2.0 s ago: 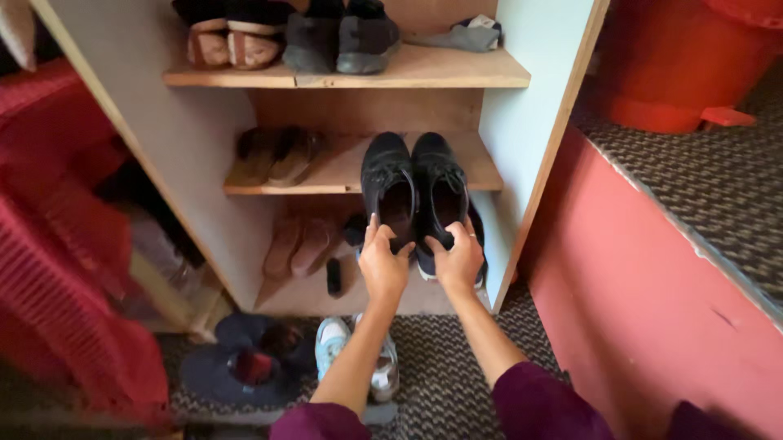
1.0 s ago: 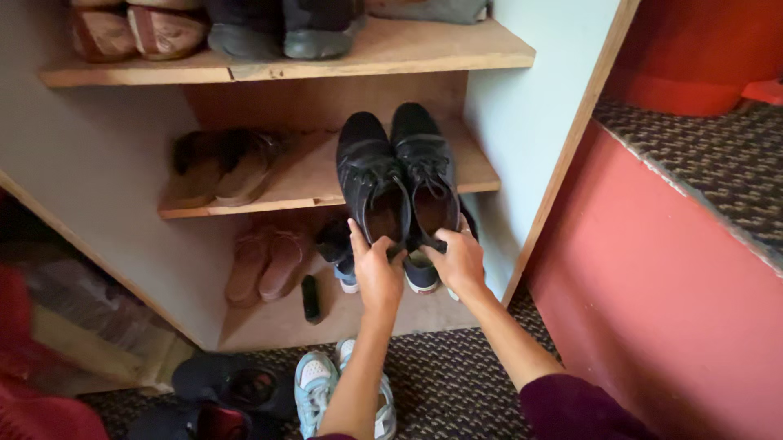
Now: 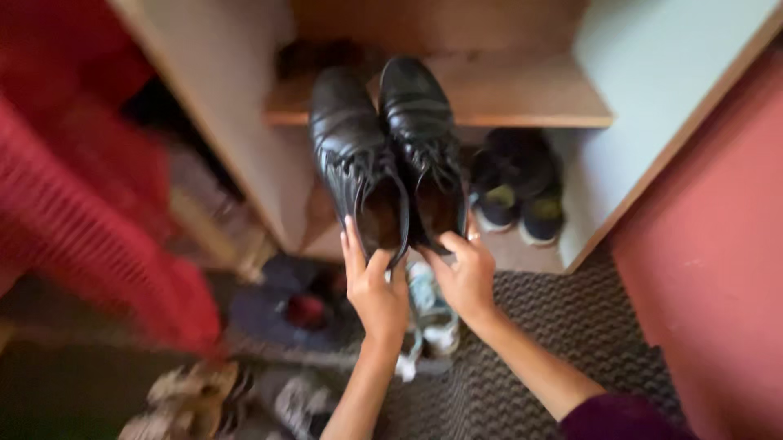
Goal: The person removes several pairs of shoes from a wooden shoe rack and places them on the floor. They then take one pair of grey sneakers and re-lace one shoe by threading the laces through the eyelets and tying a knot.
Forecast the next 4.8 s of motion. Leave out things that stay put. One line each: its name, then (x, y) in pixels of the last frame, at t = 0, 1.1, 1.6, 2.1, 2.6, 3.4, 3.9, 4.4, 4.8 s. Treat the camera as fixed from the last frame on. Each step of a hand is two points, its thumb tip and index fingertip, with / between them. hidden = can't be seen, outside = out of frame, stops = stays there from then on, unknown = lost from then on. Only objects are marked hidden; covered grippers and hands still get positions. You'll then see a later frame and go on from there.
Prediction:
black leather shoe: (357, 165) outside outside outside outside stops
black leather shoe: (423, 149) outside outside outside outside stops
pair of checkered sneakers: (190, 401) (190, 401) (190, 401) (190, 401) (190, 401) (180, 410) (204, 400) (167, 425) (155, 434)
left hand: (404, 259)/(394, 249) outside outside outside outside outside outside outside outside
right hand: (420, 248)/(432, 235) outside outside outside outside (199, 417)/(200, 408) (211, 402)/(219, 392) (173, 421)/(182, 421) (233, 430)/(226, 425)

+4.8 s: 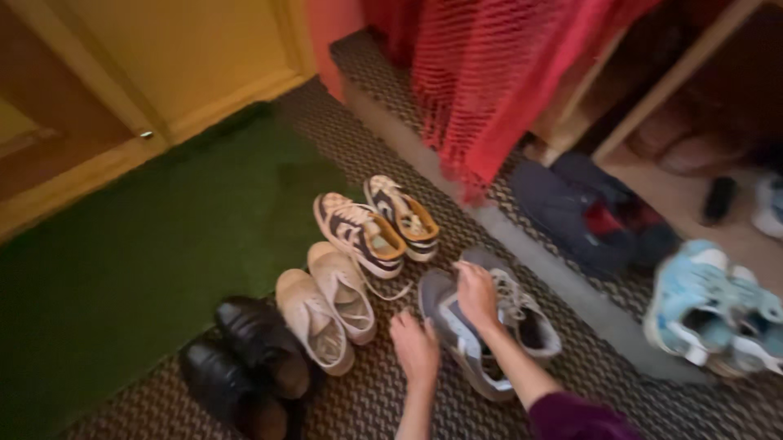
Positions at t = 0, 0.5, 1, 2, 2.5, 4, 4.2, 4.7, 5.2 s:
grey sneaker without laces: (458, 335) (457, 340) (429, 338) (424, 332) stops
grey sneaker with white laces: (514, 306) (493, 312) (459, 305) stops
light blue sneaker: (690, 299) (690, 299) (690, 299) (671, 277) (648, 272) (353, 327) (328, 351) (363, 401) (355, 388)
light blue sneaker: (749, 320) (749, 320) (749, 320) (741, 306) (731, 302) (407, 314) (380, 344) (402, 393) (396, 374)
left hand: (431, 319)/(406, 308) (473, 367)/(436, 348) (455, 361)/(410, 349) (717, 355)/(713, 329) (709, 349)/(705, 333) (427, 390)/(412, 384) (394, 429)/(378, 422) outside outside
right hand: (463, 273)/(456, 264) (533, 351)/(528, 325) (493, 341)/(494, 312) (720, 319)/(750, 319) (727, 326)/(736, 330) (428, 371)/(421, 361) (395, 407)/(390, 400) outside/(403, 438) (408, 438)/(399, 423)

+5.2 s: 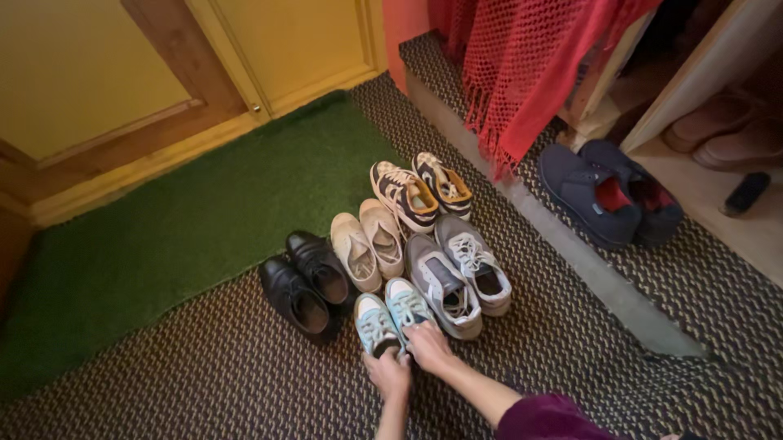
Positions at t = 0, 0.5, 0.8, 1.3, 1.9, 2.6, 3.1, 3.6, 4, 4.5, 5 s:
navy shoe with red lining: (587, 196) (587, 196) (587, 196) (587, 196) (589, 178) (593, 187) (598, 184) (543, 179) (371, 197) (208, 362) (221, 406)
navy shoe with red lining: (633, 189) (633, 189) (633, 189) (633, 189) (632, 176) (644, 201) (640, 199) (581, 195) (419, 198) (260, 326) (257, 366)
left hand: (409, 350)/(395, 341) (453, 292)/(452, 279) (494, 271)/(493, 258) (538, 252)/(535, 248) (642, 222)/(640, 200) (600, 244)/(609, 229) (620, 245)/(614, 235) (575, 235)/(556, 237) (405, 237)/(401, 243) (265, 374)/(259, 386) (270, 405)/(271, 413)
right hand: (409, 345)/(404, 334) (460, 295)/(454, 281) (496, 265)/(489, 252) (541, 251)/(532, 244) (646, 228)/(662, 197) (632, 247)/(649, 239) (614, 216)/(627, 227) (554, 214)/(561, 217) (395, 220)/(405, 218) (272, 368)/(267, 365) (298, 400)/(284, 376)

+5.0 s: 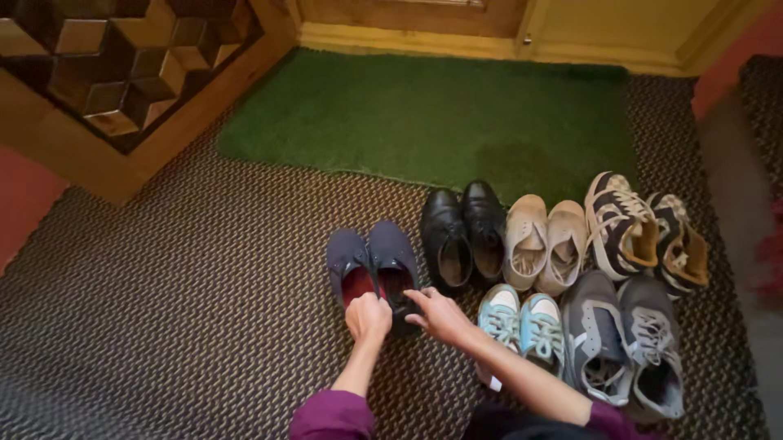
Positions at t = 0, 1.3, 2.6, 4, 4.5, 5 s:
grey sneaker without laces: (597, 339) (587, 299) outside outside stops
grey sneaker with white laces: (652, 345) (652, 345) outside outside outside outside
navy shoe with red lining: (351, 271) (367, 248) hidden hidden hidden hidden
navy shoe with red lining: (394, 266) (407, 255) hidden hidden hidden hidden
left hand: (379, 298)/(374, 304) (573, 332)/(573, 323) outside outside unknown
right hand: (407, 318)/(406, 290) (577, 333)/(573, 323) outside outside outside outside

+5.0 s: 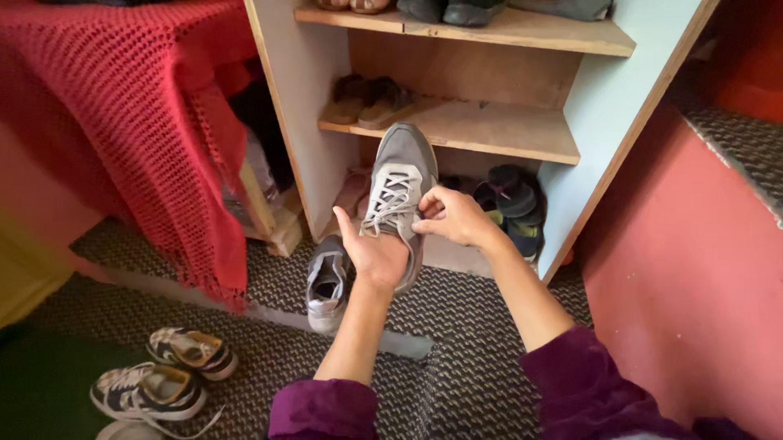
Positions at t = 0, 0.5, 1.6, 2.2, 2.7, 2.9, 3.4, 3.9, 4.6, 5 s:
grey sneaker with white laces: (399, 198) (397, 199) (429, 201) (424, 200) (418, 202) (424, 200) (429, 205) (425, 202) (442, 197) (438, 200)
left hand: (335, 205)/(382, 181) (338, 202)/(393, 188) (409, 217)/(430, 196) (401, 215)/(427, 197) (398, 217)/(417, 197) (408, 218)/(426, 194) (417, 218)/(433, 203) (359, 204)/(421, 191) (394, 203)/(447, 201) (426, 215)/(449, 207)
right hand: (416, 230)/(422, 214) (422, 207)/(422, 209) (450, 213)/(449, 209) (458, 247)/(460, 249) (519, 188)/(522, 202) (453, 217)/(456, 204) (449, 220)/(451, 233) (531, 174)/(517, 181) (432, 221)/(428, 212) (434, 228)/(435, 224)

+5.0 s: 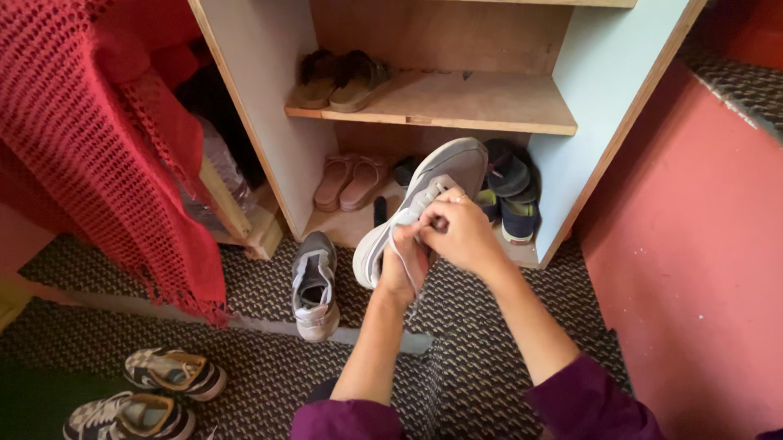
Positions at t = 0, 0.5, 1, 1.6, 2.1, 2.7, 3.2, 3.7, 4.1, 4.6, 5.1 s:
grey sneaker with white laces: (426, 202) (422, 195) (397, 203) (393, 199) (374, 189) (408, 187) (422, 187) (398, 190) (413, 188) (407, 189) (408, 194)
left hand: (413, 222)/(439, 208) (363, 206)/(416, 189) (348, 206)/(401, 191) (347, 200)/(399, 187) (313, 212)/(367, 185) (360, 211)/(404, 192) (382, 212)/(417, 196) (343, 216)/(386, 192) (357, 217)/(405, 196) (345, 219)/(402, 196) (350, 216)/(402, 199)
right hand: (424, 234)/(424, 229) (462, 198)/(465, 236) (421, 213)/(423, 209) (422, 210)/(418, 210) (506, 162)/(494, 175) (413, 238)/(421, 241) (431, 212)/(430, 222) (412, 246)/(412, 233) (446, 196)/(436, 202) (418, 247)/(416, 232) (468, 179)/(460, 194)

